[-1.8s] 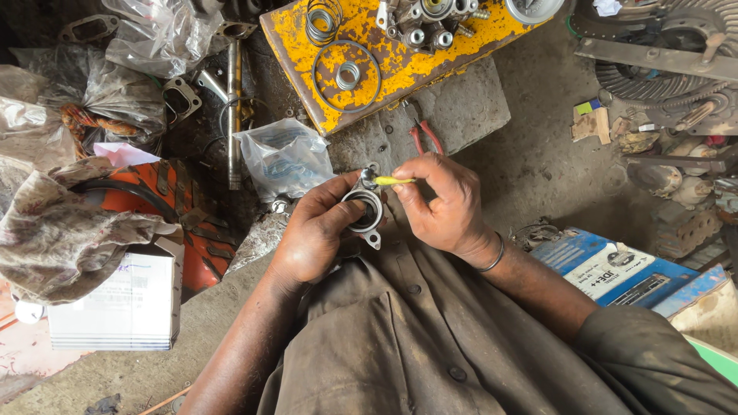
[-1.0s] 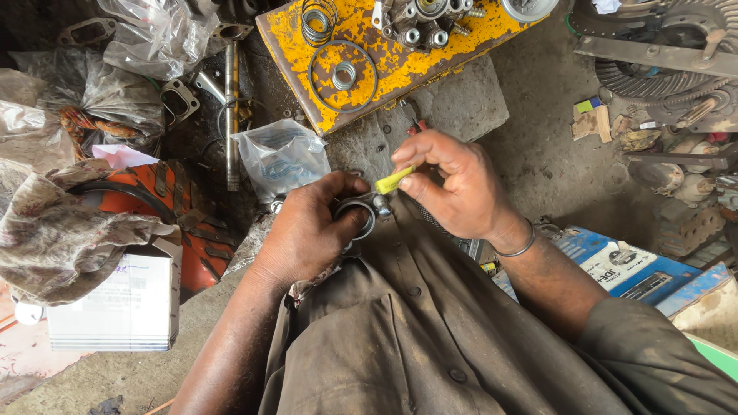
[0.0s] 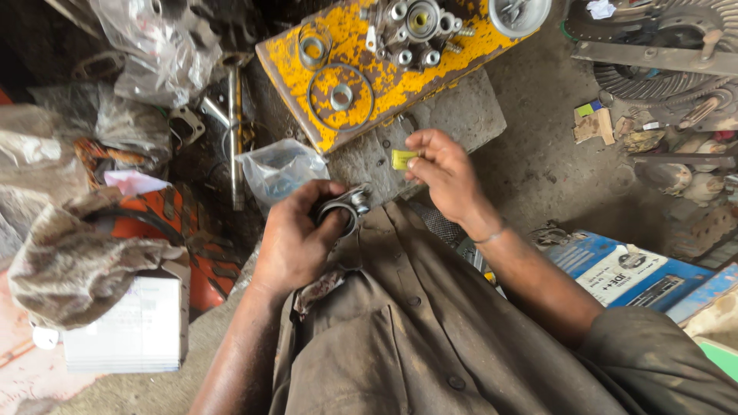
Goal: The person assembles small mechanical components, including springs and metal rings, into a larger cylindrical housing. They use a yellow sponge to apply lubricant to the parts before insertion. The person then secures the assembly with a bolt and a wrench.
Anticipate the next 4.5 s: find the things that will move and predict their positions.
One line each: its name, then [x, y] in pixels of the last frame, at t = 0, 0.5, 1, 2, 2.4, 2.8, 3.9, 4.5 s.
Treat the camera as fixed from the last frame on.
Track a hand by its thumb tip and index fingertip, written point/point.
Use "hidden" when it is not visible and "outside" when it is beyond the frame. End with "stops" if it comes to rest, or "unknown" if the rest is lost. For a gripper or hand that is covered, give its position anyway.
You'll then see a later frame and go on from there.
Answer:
grey metal flanged pump cover: [340, 214] [344, 222] [336, 232] [339, 202] [343, 211] [346, 217] [342, 215] [331, 193]
small yellow lubricant pad: [404, 159] [388, 113] [386, 105] stops
left hand: [342, 214]/[343, 193] [344, 224]/[344, 201] [332, 238]/[342, 210] [343, 203]/[347, 177] [345, 211]/[354, 186] [345, 218]/[355, 194] [341, 215]/[342, 183] [328, 195]/[328, 172]
right hand: [410, 163]/[407, 145] [396, 112]/[407, 94] [397, 216]/[364, 200] [378, 240]/[359, 168] [386, 215]/[355, 182] [399, 215]/[377, 198] [401, 224]/[373, 184] [390, 230]/[369, 186]

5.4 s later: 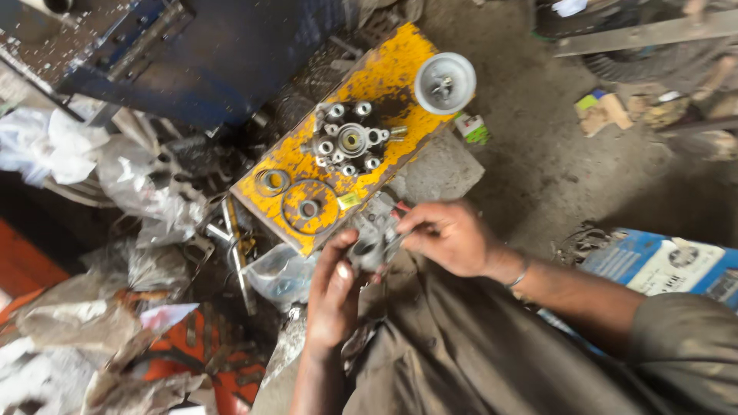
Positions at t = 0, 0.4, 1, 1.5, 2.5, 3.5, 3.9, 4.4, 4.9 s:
grey metal flanged pump cover: [374, 240] [395, 213] [382, 218] [377, 217] [384, 215] [392, 214] [395, 213] [365, 168] [350, 152]
large thin black coil spring: [272, 182] [272, 182] [272, 182] [266, 172] [307, 188] hidden hidden [309, 182] [309, 182]
short steel coil spring: [273, 182] [273, 182] [273, 182] [273, 182] [273, 182] [344, 137] [346, 139] [346, 137] hidden
left hand: [343, 265]/[354, 239] [331, 228]/[300, 214] [331, 229]/[303, 209] [282, 182]/[243, 171] [318, 205]/[285, 179] [348, 160]/[341, 125] [352, 162]/[344, 122] [311, 165]/[298, 155] [326, 155]/[300, 135]
right hand: [407, 239]/[405, 230] [426, 211]/[428, 200] [408, 214]/[409, 205] [405, 217]/[405, 206] [408, 217]/[409, 206] [418, 218]/[419, 206] [419, 218]/[420, 206] [401, 170]/[402, 170] [384, 147]/[384, 148]

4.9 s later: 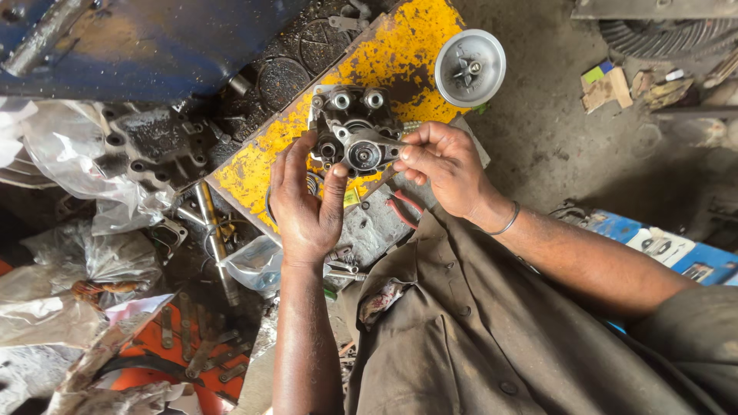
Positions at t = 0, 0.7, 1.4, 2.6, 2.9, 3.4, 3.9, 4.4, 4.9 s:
grey metal flanged pump cover: [366, 152] [360, 143] [358, 141] [358, 135] [360, 131] [361, 140] [358, 131] [355, 136] [369, 162]
left hand: [345, 164]/[311, 137] [355, 158]/[314, 132] [349, 151]/[316, 133] [354, 148]/[322, 116] [358, 145]/[319, 103] [358, 150]/[326, 114] [358, 144]/[321, 104] [345, 161]/[334, 104] [349, 183]/[344, 142]
right hand: [406, 148]/[404, 148] [396, 140]/[398, 137] [388, 144]/[392, 128] [384, 166]/[395, 136] [382, 159]/[396, 135] [384, 158]/[400, 140] [383, 154]/[390, 119] [387, 148]/[392, 125] [396, 174]/[406, 159]

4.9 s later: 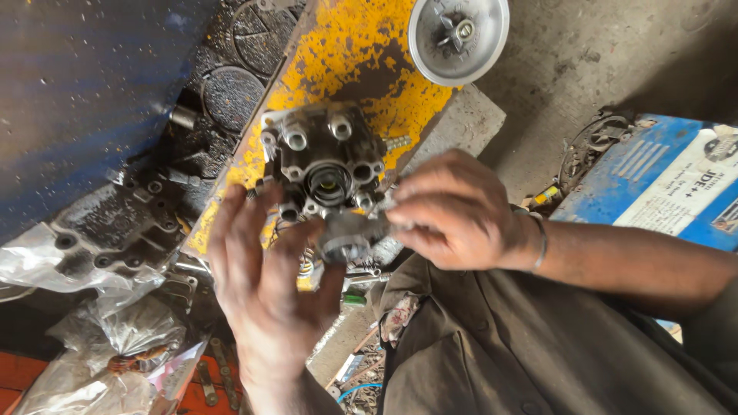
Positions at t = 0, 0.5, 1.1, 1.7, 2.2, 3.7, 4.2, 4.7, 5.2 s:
grey metal flanged pump cover: [349, 237] [360, 270] [343, 227] [342, 205] [343, 199] [318, 190] stops
clear plastic parts bag: [328, 293] [328, 293] [328, 293] [328, 293] [328, 293] [328, 293] [328, 293] [298, 282] [314, 312]
left hand: [334, 252]/[310, 220] [342, 280]/[332, 279] [327, 243]/[310, 208] [335, 227]/[310, 181] [345, 225]/[316, 171] [344, 235]/[255, 178] [193, 367]/[190, 356] [313, 308]/[302, 303] [293, 379]/[288, 381]
right hand: [389, 229]/[398, 213] [405, 249]/[409, 251] [387, 223]/[389, 203] [386, 204]/[388, 180] [384, 196]/[389, 174] [397, 178]/[392, 137] [400, 257]/[394, 251] [303, 337]/[283, 332] [251, 375]/[229, 379]

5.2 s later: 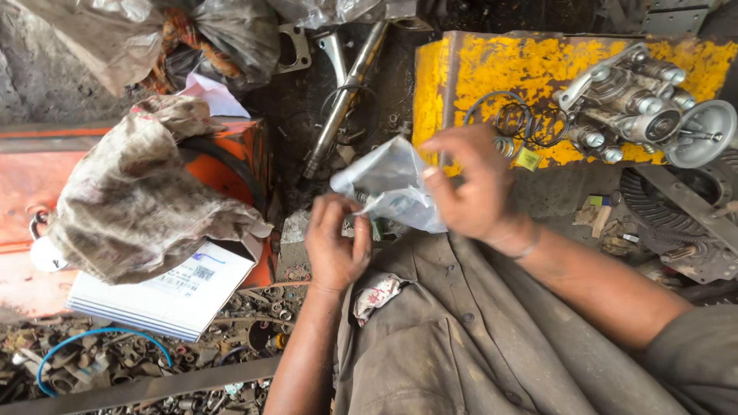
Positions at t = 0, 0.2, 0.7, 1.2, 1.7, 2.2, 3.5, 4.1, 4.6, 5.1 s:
clear plastic parts bag: [390, 187] [315, 113] [200, 32] [238, 52] [258, 69] [258, 69] [258, 69] [250, 54] [275, 46] [275, 46]
long steel shaft: [345, 98] [345, 98] [345, 98] [345, 98] [345, 98] [334, 120] [286, 3] [304, 6] stops
flat steel wrench: [381, 211] [381, 211] [363, 194] [371, 205] hidden hidden [362, 196] [361, 198] [361, 204] [362, 208]
steel ring spanner: hidden [381, 170] [381, 170] [381, 170] [381, 170] [381, 170] [381, 170] [381, 170] [381, 170] [371, 193]
left hand: [357, 213]/[354, 210] [278, 189]/[268, 186] [243, 26]/[217, 12] [245, 44]/[186, 21] [326, 219]/[316, 211] [306, 191]/[298, 184] outside [317, 91]/[276, 67] [324, 183]/[316, 174] [324, 212]/[307, 209]
right hand: [427, 165]/[428, 144] [429, 125]/[430, 102] [379, 213]/[379, 208] [395, 208]/[394, 205] [346, 197]/[351, 193] [358, 192]/[357, 188] [385, 207]/[385, 201] [387, 209]/[387, 203] [376, 218]/[386, 187] [377, 214]/[384, 196]

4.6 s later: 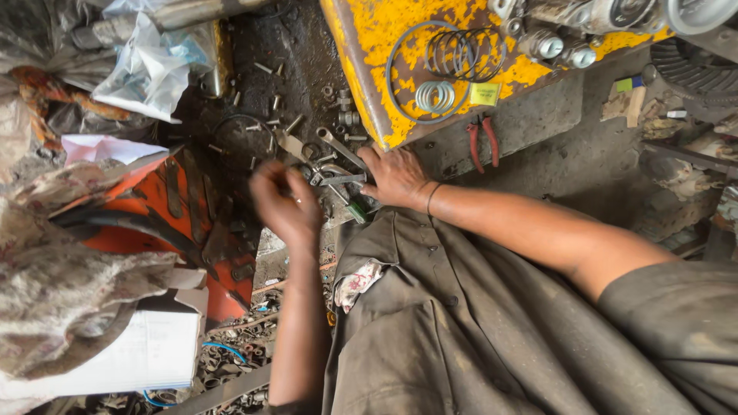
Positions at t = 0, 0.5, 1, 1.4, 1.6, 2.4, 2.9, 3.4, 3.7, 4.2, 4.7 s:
flat steel wrench: [345, 180] [347, 185] [361, 160] [358, 161] [368, 158] [386, 160] [404, 158] stops
steel ring spanner: [340, 148] [344, 167] [353, 146] [350, 150] [351, 151] [394, 150] stops
small steel bolt: hidden hidden hidden hidden hidden [214, 118] [371, 212] [542, 223] [558, 221] [599, 133] [638, 46]
left hand: [292, 173]/[281, 166] [307, 201]/[290, 202] [251, 155]/[242, 154] [231, 142]/[219, 145] [227, 144]/[205, 138] [223, 111]/[220, 103] [370, 202]/[369, 200] [535, 233]/[535, 226] [552, 225]/[536, 224] [601, 124]/[602, 103] [602, 59]/outside
right hand: [365, 189]/[365, 154] [365, 184]/[366, 164] [380, 160]/[381, 145] [384, 166]/[378, 151] [388, 173]/[379, 147] [421, 194]/[415, 177] [500, 250]/[481, 250] [549, 228]/[537, 215] [565, 249]/[557, 214] [616, 138]/[606, 123] [638, 54]/[644, 40]

